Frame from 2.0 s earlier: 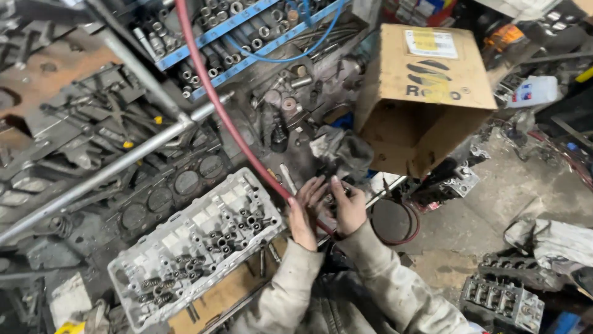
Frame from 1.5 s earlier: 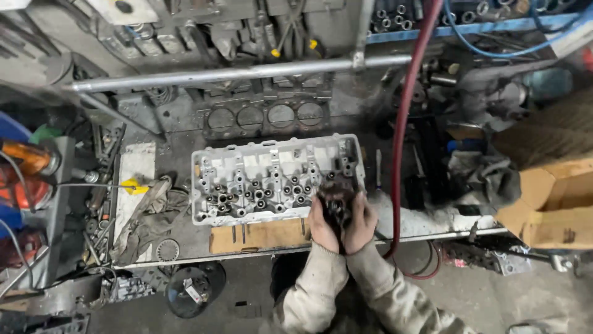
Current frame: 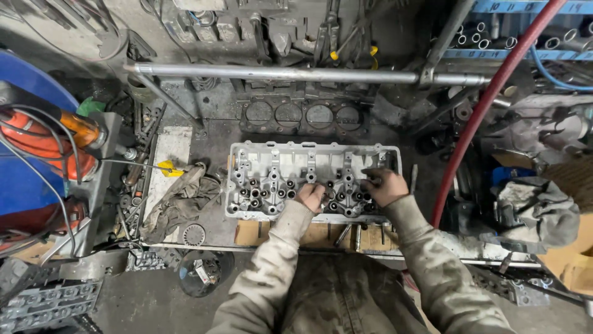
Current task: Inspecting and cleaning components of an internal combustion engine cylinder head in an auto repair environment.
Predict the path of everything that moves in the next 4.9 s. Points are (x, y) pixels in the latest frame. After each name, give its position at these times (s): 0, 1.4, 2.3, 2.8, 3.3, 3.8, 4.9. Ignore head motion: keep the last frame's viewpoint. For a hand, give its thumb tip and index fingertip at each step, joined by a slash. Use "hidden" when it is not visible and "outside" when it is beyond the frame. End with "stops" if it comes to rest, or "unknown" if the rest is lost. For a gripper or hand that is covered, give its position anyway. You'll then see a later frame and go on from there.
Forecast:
handful of dark valve springs: (345, 193) (317, 194) (339, 205) (338, 217) (345, 205) (341, 208) (360, 216)
left hand: (322, 185)/(325, 191) (305, 197)/(309, 189) (325, 198)/(328, 209) (339, 215)/(339, 206) (334, 213)/(327, 202) (323, 221)/(326, 215) (349, 225)/(354, 215)
right hand: (361, 182)/(365, 171) (323, 193)/(325, 188) (344, 208)/(345, 202) (340, 228)/(344, 214) (360, 202)/(363, 198) (359, 207)/(359, 199) (373, 220)/(378, 220)

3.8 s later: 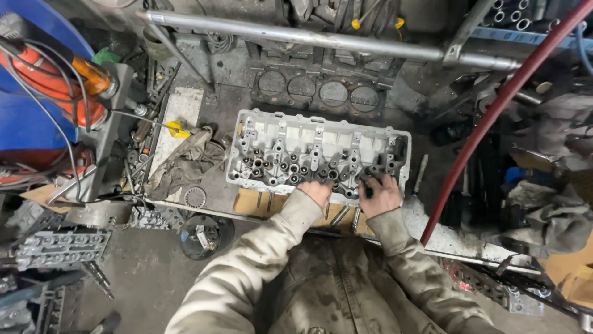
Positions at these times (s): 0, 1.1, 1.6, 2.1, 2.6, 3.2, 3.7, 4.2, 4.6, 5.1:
handful of dark valve springs: (345, 184) (364, 194) (353, 195) (312, 187) (295, 174) (296, 174) (295, 165) (292, 165) (373, 165) (373, 165)
left hand: (325, 195)/(329, 189) (351, 202)/(358, 192) (332, 192)/(338, 186) (305, 186)/(308, 182) (281, 180)/(287, 168) (285, 173)/(288, 156) (275, 169)/(283, 145) (279, 162)/(282, 155) (356, 207)/(377, 187) (560, 299)/(590, 296)
right hand: (363, 183)/(364, 175) (376, 198)/(381, 199) (372, 197)/(378, 196) (312, 188)/(315, 180) (307, 171)/(305, 161) (294, 181)/(299, 173) (303, 165)/(308, 161) (304, 172)/(306, 164) (367, 204)/(373, 195) outside

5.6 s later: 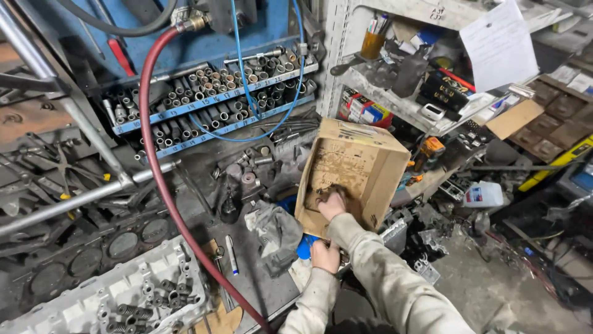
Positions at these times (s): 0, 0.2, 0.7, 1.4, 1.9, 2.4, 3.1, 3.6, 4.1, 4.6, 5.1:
brown cardboard box: (352, 176) (357, 182) (357, 184) (356, 179) (356, 177) (358, 182) (357, 183) (364, 179) (377, 181) (389, 193) (391, 193)
handful of dark valve springs: (324, 194) (333, 191) hidden hidden (321, 207) hidden hidden hidden hidden hidden hidden
left hand: (334, 240)/(332, 243) (341, 235)/(340, 244) (339, 242)/(347, 254) (344, 236)/(351, 250) (347, 236)/(353, 249) (348, 242)/(352, 250) (344, 248)/(336, 251) (343, 242)/(338, 248) (331, 224)/(325, 236) (339, 225)/(330, 232) (344, 222)/(332, 229)
right hand: (317, 200)/(328, 195) (330, 192)/(339, 185) (314, 196)/(317, 188) (311, 202)/(312, 193) (315, 203)/(318, 204) (318, 203)/(322, 198) (317, 203)/(321, 193) (316, 185)/(317, 184) (326, 194)/(322, 189) (336, 189)/(331, 181) (339, 202)/(334, 173)

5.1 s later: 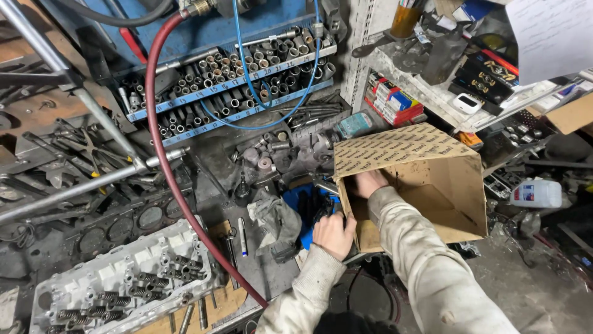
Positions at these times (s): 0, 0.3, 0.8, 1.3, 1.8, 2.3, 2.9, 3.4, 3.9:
brown cardboard box: (410, 186) (417, 202) (420, 198) (414, 198) (420, 173) (418, 163) stops
handful of dark valve springs: hidden hidden hidden hidden (389, 178) (282, 268) (159, 328) outside (83, 318)
left hand: (353, 216)/(341, 222) (350, 217)/(341, 221) (355, 223)/(344, 230) (360, 223)/(346, 232) (352, 202)/(340, 181) (255, 271)/(273, 247) (152, 328)/outside outside outside/(59, 327)
right hand: (356, 189)/(352, 158) (397, 170)/(387, 169) (368, 179)/(368, 174) (355, 208)/(354, 199) (384, 183)/(390, 179) (286, 247)/(283, 265) (132, 302)/(137, 323) (86, 315)/(84, 305) (98, 318)/(90, 310)

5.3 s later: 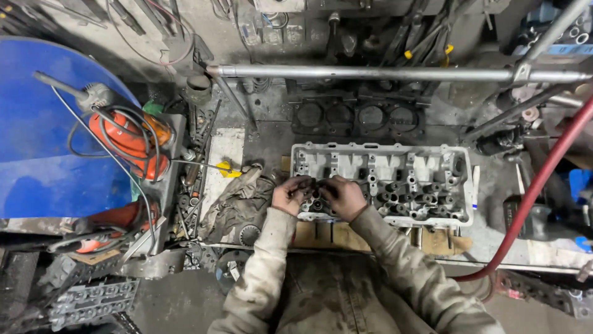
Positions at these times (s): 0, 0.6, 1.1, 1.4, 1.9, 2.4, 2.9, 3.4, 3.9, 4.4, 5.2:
small grey rag: outside outside outside outside outside (513, 298) outside (430, 311) (386, 290) (473, 271) (415, 254)
left hand: (304, 190)/(308, 178) (294, 198)/(298, 189) (299, 203)/(301, 198) (369, 214)/(374, 208) outside (540, 302)/(530, 285) outside outside/(462, 332) (392, 311)/(405, 295) (459, 262)/(469, 263) (429, 255)/(418, 263)
right hand: (322, 191)/(323, 184) (323, 197)/(330, 194) (321, 199)/(326, 186) (377, 217)/(383, 205) outside (554, 303)/(546, 282) (508, 328)/(474, 293) (447, 318)/(413, 302) outside outside/(495, 290) (462, 213)/(471, 209)

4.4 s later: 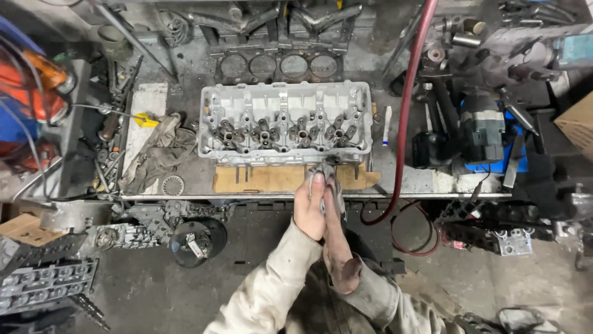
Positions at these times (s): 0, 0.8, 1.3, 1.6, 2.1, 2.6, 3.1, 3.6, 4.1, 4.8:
small grey rag: (326, 186) (314, 191) (300, 181) (277, 165) (234, 157) hidden hidden hidden hidden hidden
long steel forceps: (372, 144) (371, 145) (388, 130) (386, 93) (325, 95) (341, 56) (327, 74) (275, 93) (295, 93) (281, 87)
left hand: (314, 178)/(329, 182) (320, 191)/(313, 201) (311, 187)/(304, 199) (291, 177)/(279, 183) (245, 154)/(226, 140) (231, 143)/(237, 151) (158, 117)/(134, 107) (228, 130)/(229, 124) (251, 144)/(251, 142) (240, 131)/(237, 123)
right hand: (363, 266)/(327, 192) (366, 160)/(376, 156) (376, 138)/(381, 141) (368, 99)/(370, 102) (317, 96)/(312, 103) (324, 56)/(320, 60) (302, 88)/(310, 91) (265, 97)/(265, 105) (282, 93)/(286, 95) (264, 89)/(269, 94)

